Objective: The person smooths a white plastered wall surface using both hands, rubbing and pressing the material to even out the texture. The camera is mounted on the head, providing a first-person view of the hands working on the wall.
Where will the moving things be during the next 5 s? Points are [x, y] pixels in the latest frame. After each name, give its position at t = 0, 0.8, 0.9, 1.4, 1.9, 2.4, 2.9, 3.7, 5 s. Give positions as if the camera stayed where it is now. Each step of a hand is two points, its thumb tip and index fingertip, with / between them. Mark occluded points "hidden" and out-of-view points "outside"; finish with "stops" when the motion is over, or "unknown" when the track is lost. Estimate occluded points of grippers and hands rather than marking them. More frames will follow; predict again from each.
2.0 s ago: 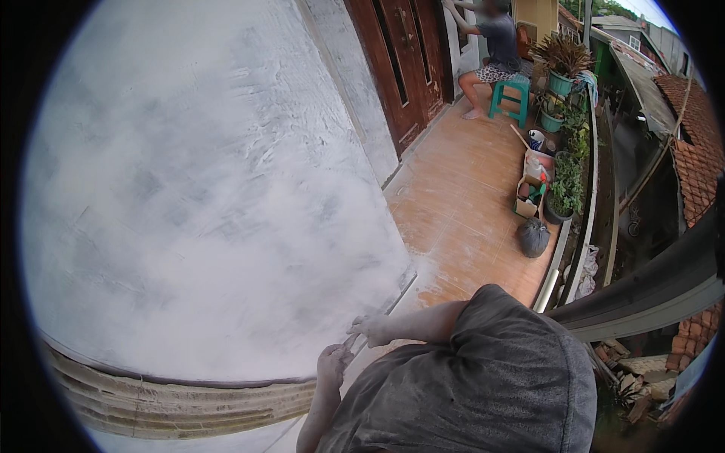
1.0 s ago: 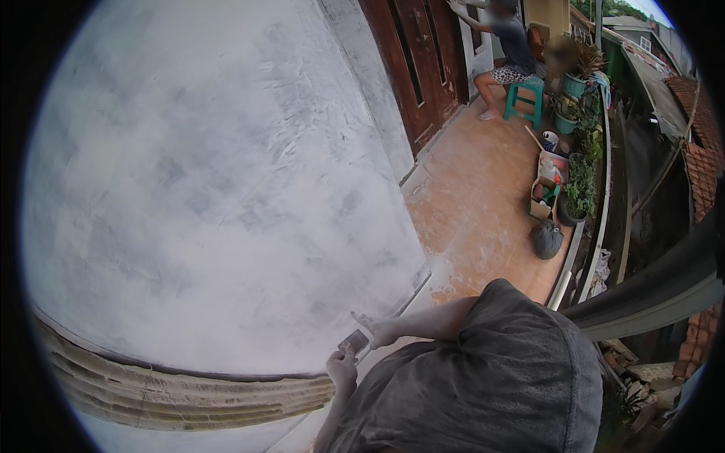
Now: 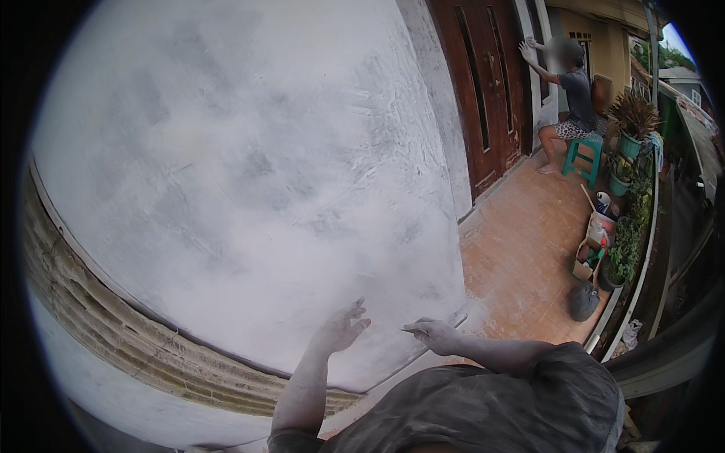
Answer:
small folded piece of sandpaper: [412, 331] [435, 143] [424, 152] [259, 10] [337, 142] [278, 34] [285, 32] [296, 28] [360, 71]
left hand: [366, 320]/[361, 301] [220, 122]/[171, 91] [221, 122]/[174, 90] [219, 125]/[179, 94] [236, 118]/[192, 83] [249, 80]/[215, 45] [242, 68]/[216, 33] [244, 69]/[216, 39] unknown
right hand: [414, 335]/[404, 326] [428, 135]/[422, 108] [418, 149]/[411, 123] [263, 12]/outside [335, 157]/[319, 132] [284, 43]/[267, 20] outside [299, 47]/[284, 22] [358, 81]/[349, 56]

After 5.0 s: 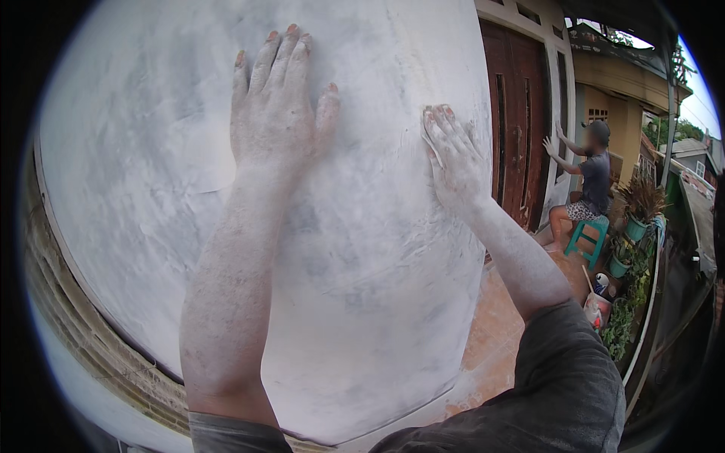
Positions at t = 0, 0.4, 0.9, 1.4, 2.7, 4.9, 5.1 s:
small folded piece of sandpaper: [434, 134] [433, 138] [432, 144] [432, 150] [430, 115] [405, 203] [409, 222]
right hand: [430, 144]/[426, 112] outside [386, 11]/outside [427, 168]/[423, 132] [424, 125]/[425, 90] [391, 176]/[397, 132] [403, 238]/[405, 203]

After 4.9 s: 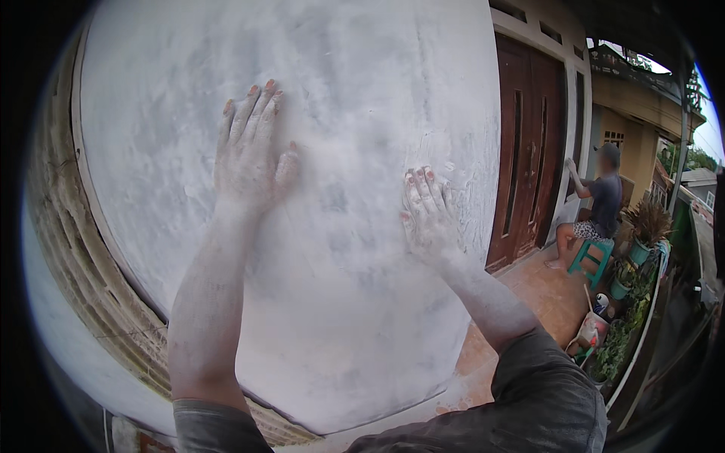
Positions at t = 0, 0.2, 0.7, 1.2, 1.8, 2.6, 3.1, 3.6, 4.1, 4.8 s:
small folded piece of sandpaper: [417, 190] [420, 210] [398, 155] [380, 159] [434, 84] hidden hidden [419, 20] [435, 56] [454, 111]
left hand: [279, 145]/[279, 94] [275, 139]/[274, 92] [409, 179]/[392, 126] [394, 195]/[377, 164] [468, 128]/[445, 67] [438, 53]/[402, 5] [441, 48]/outside [440, 60]/[410, 11] [456, 44]/outside [474, 121]/[453, 81]
right hand: [407, 166]/[415, 130] [413, 224]/[418, 192] [382, 177]/[384, 135] [451, 228]/[455, 199] [441, 265]/[444, 239] [462, 238]/[481, 208] [461, 248]/[476, 209] [457, 248]/[472, 210] [468, 220]/[475, 186] [477, 161]/[478, 135]

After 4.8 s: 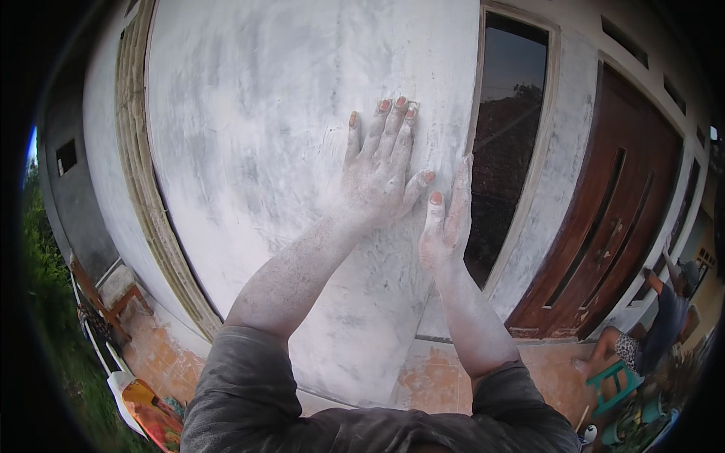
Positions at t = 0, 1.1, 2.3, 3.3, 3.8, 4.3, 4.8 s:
small folded piece of sandpaper: [403, 118] [413, 90] hidden hidden [402, 10] [393, 29] [382, 67]
left hand: [438, 138]/[412, 79] [435, 119]/[418, 66] [459, 7]/outside [440, 18]/outside [441, 52]/outside [427, 75]/[400, 10] [424, 102]/[385, 39]
right hand: [434, 195]/[463, 163] [460, 158]/[481, 133] [493, 191]/[492, 151] [512, 190]/[491, 157] [514, 193]/[486, 160] [491, 200]/[488, 158] [490, 195]/[488, 155]

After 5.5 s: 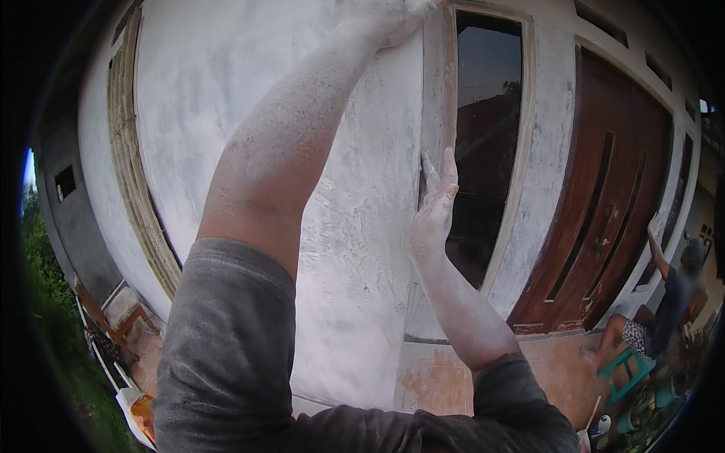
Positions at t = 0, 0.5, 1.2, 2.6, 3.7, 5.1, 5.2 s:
small folded piece of sandpaper: hidden hidden [397, 104] hidden [399, 32] hidden hidden
left hand: [431, 19]/outside [439, 28]/outside [439, 129]/[404, 73] [446, 47]/outside [448, 91]/[400, 22] [313, 70]/[277, 39] [270, 47]/[237, 32]
right hand: [462, 183]/[449, 150] [463, 183]/[438, 150] [464, 192]/[434, 160] [473, 194]/[437, 163] [472, 206]/[436, 171] [467, 210]/[448, 177] [467, 211]/[452, 178]

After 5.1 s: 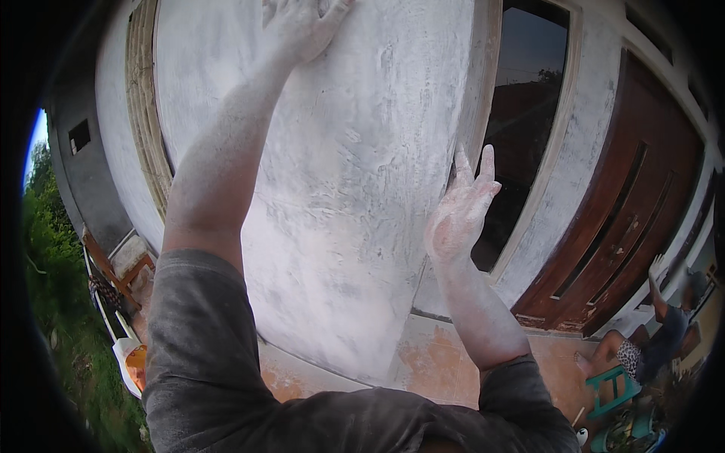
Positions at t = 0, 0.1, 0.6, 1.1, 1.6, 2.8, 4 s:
small folded piece of sandpaper: hidden hidden [229, 203] [236, 212] [251, 229] hidden [179, 64]
left hand: [349, 17]/outside outside [242, 208]/[222, 190] [240, 217]/[226, 198] [248, 228]/[247, 221] [185, 148]/[185, 114] [185, 151]/[181, 119]
right hand: [502, 186]/[484, 148] [503, 187]/[489, 150] [466, 173]/[499, 160] [461, 171]/[507, 166] [420, 174]/[466, 161] outside [175, 79]/[178, 48]

